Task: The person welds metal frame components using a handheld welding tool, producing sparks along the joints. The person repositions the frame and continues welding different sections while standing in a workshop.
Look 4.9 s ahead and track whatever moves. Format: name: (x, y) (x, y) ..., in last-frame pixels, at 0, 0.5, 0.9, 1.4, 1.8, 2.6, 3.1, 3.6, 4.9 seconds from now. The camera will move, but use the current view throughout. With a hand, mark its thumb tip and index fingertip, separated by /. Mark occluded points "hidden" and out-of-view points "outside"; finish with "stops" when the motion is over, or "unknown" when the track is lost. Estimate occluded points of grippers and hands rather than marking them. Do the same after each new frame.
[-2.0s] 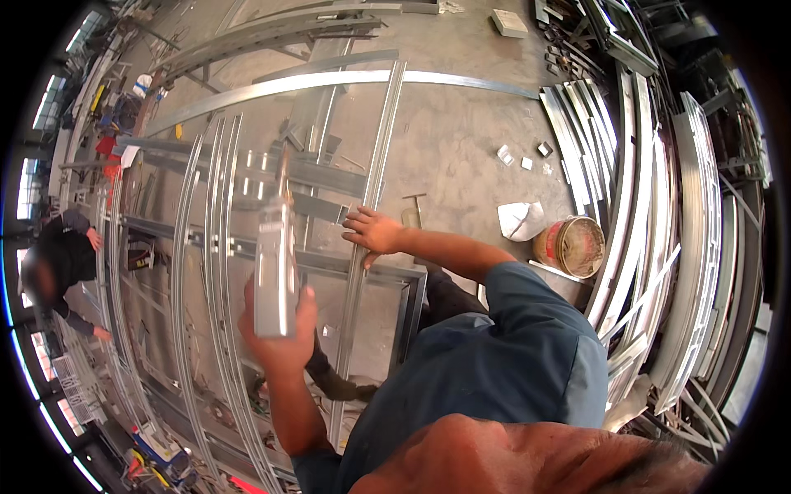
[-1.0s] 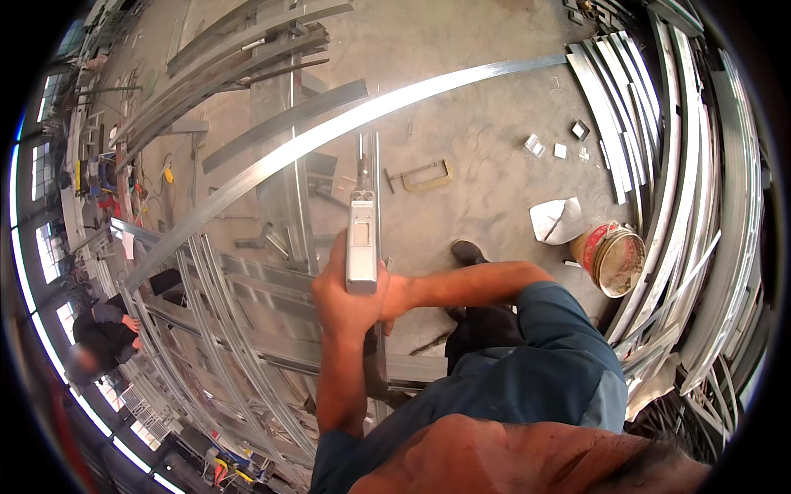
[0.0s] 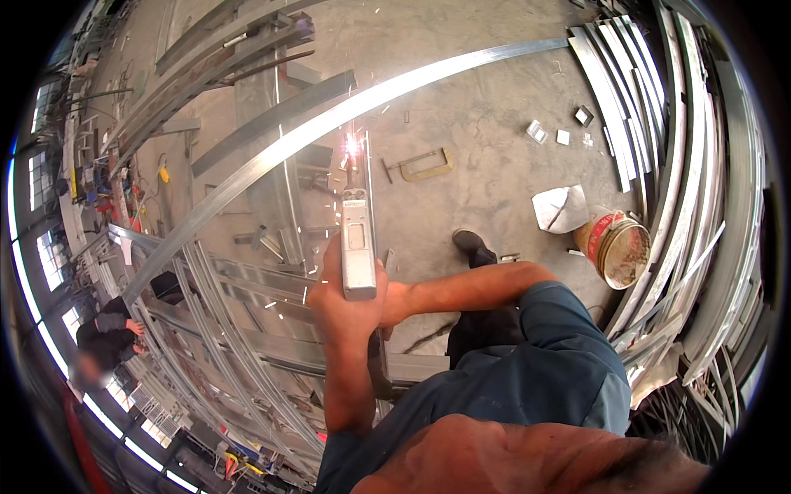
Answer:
silver handheld welding gun: (357, 232) (361, 235) (361, 239) (363, 242) (355, 246) (307, 237) (307, 235) (307, 234) (312, 242)
left hand: (374, 265)/(341, 231) (378, 266)/(345, 236) (378, 271)/(347, 241) (375, 276)/(346, 245) (375, 281)/(341, 251) (318, 271)/(313, 242) (321, 261)/(318, 243) (321, 259)/(321, 245) (325, 270)/(322, 251)
right hand: (395, 337)/(375, 315) (389, 339)/(363, 315) (389, 338)/(356, 312) (389, 337)/(348, 316) (388, 339)/(356, 315) (396, 330)/(373, 310) stops

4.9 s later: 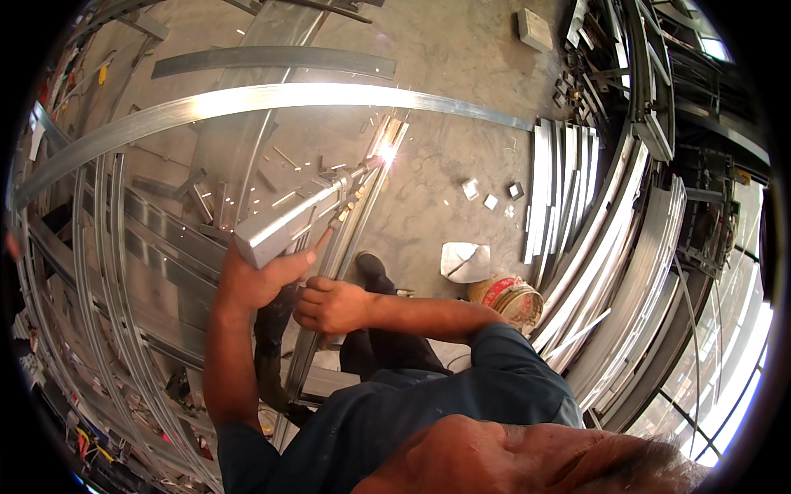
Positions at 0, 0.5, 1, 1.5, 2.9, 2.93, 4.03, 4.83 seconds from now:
silver handheld welding gun: (297, 216) (288, 232) (219, 351) (258, 399) (262, 393) (261, 394) (260, 399) (298, 429)
left hand: (305, 255)/(300, 231) (302, 269)/(294, 238) (227, 406)/(212, 346) (261, 424)/(257, 403) (266, 412)/(264, 399) (266, 413)/(264, 399) (266, 416)/(265, 404) (305, 443)/(281, 425)
right hand: (327, 336)/(307, 313) (325, 338)/(303, 311) (323, 371)/(292, 349) (301, 421)/(280, 411) (297, 415)/(279, 408) (297, 415)/(279, 408) (299, 416)/(278, 407) (290, 411)/(276, 400)

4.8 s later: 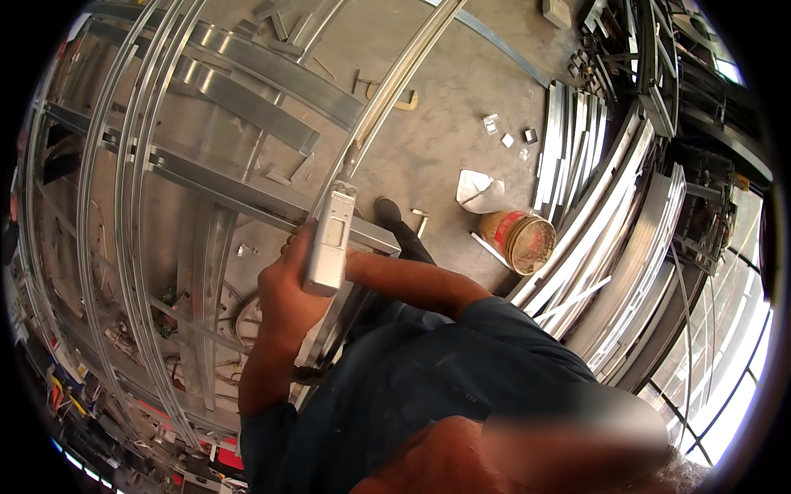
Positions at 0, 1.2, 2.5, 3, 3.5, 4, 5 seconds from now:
silver handheld welding gun: (332, 230) (358, 220) (354, 227) (365, 251) (277, 351) (188, 375) (234, 342)
left hand: (335, 261)/(312, 220) (349, 248)/(341, 213) (358, 255)/(334, 223) (371, 282)/(343, 247) (301, 377)/(274, 356) (198, 400)/(199, 379) (240, 360)/(241, 349)
right hand: (306, 259)/(289, 247) (312, 227)/(305, 235) (308, 233)/(300, 237) (304, 288)/(292, 275) (315, 271)/(309, 243) (371, 263)/(392, 258) (365, 267)/(396, 264)

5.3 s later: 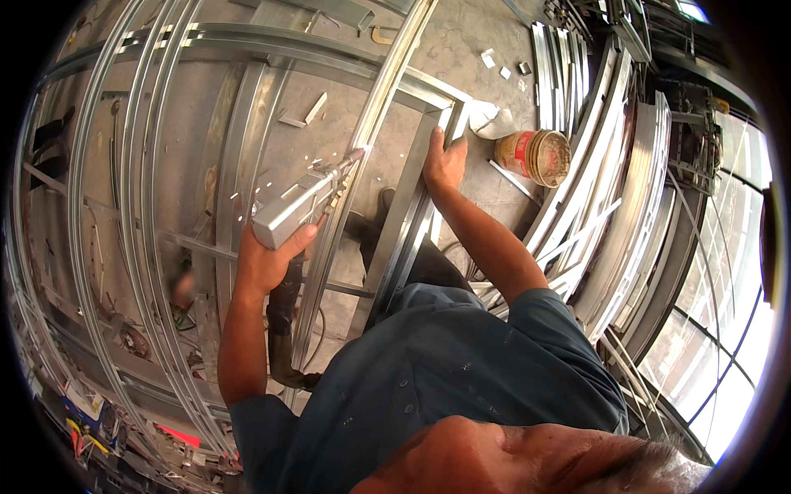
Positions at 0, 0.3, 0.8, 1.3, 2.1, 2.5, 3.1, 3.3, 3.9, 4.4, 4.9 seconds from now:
silver handheld welding gun: (300, 203) (299, 203) (298, 208) (298, 210) (284, 233) (360, 251) (368, 241) (370, 242) (369, 244) (365, 249) (364, 251)
left hand: (312, 226)/(307, 213) (312, 228)/(305, 210) (312, 232)/(306, 217) (311, 233)/(301, 219) (306, 261)/(295, 239) (366, 282)/(342, 247) (372, 274)/(348, 241) (373, 271)/(350, 239) (373, 273)/(351, 238) (370, 275)/(347, 243) (370, 278)/(346, 248)

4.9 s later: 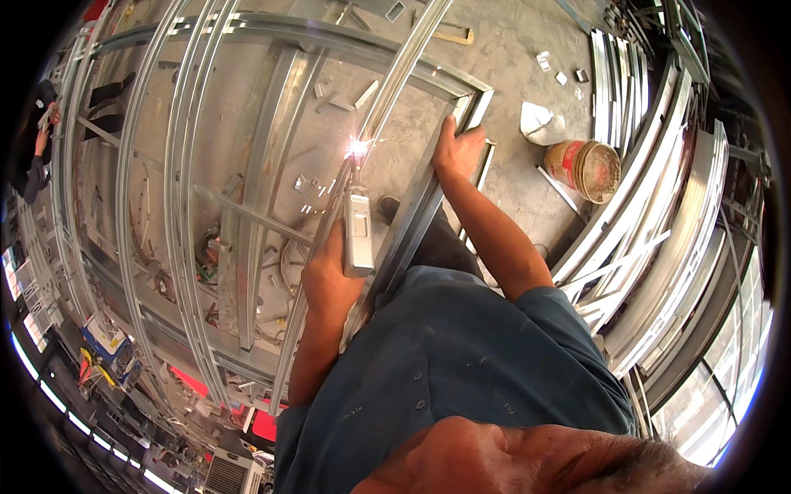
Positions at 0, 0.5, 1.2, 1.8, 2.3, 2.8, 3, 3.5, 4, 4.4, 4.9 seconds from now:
silver handheld welding gun: (358, 225) (365, 301) (173, 392) (256, 301) (261, 297) (262, 298) (263, 299) (263, 301) (263, 303) (263, 308) (281, 357)
left hand: (362, 252)/(340, 219) (384, 327)/(356, 295) (193, 428)/(181, 388) (256, 319)/(259, 303) (264, 317)/(265, 306) (266, 318)/(267, 308) (266, 318)/(267, 304) (266, 320)/(266, 301) (267, 322)/(267, 305) (264, 326)/(264, 307) (291, 376)/(276, 359)
right hand: (447, 118)/(479, 128) (447, 119)/(478, 125) (412, 199)/(445, 191) (398, 229)/(439, 226) (396, 230)/(439, 226) unknown

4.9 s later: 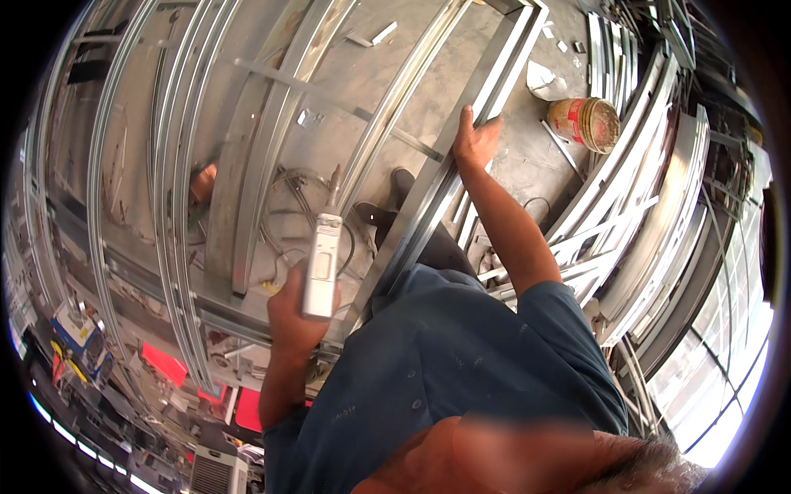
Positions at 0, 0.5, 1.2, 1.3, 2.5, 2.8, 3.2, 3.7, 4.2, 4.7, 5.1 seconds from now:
silver handheld welding gun: (324, 256) (361, 260) (363, 257) (363, 257) (358, 264) (359, 265) (319, 327) (252, 310) (268, 241) (275, 235) (276, 236)
left hand: (337, 288)/(314, 259) (357, 285)/(339, 262) (361, 281)/(344, 264) (361, 280)/(344, 264) (359, 289)/(340, 274) (360, 289)/(341, 274) (337, 358)/(312, 334) (256, 338)/(247, 316) (271, 265)/(268, 243) (277, 259)/(276, 239) (279, 259)/(277, 238)
right hand: (465, 109)/(499, 116) (467, 107)/(498, 113) (465, 107)/(499, 114) (465, 107)/(499, 115) (464, 107)/(501, 114) (464, 107)/(501, 112) (465, 106)/(498, 109) (443, 163)/(473, 157) (441, 166)/(471, 165) stops

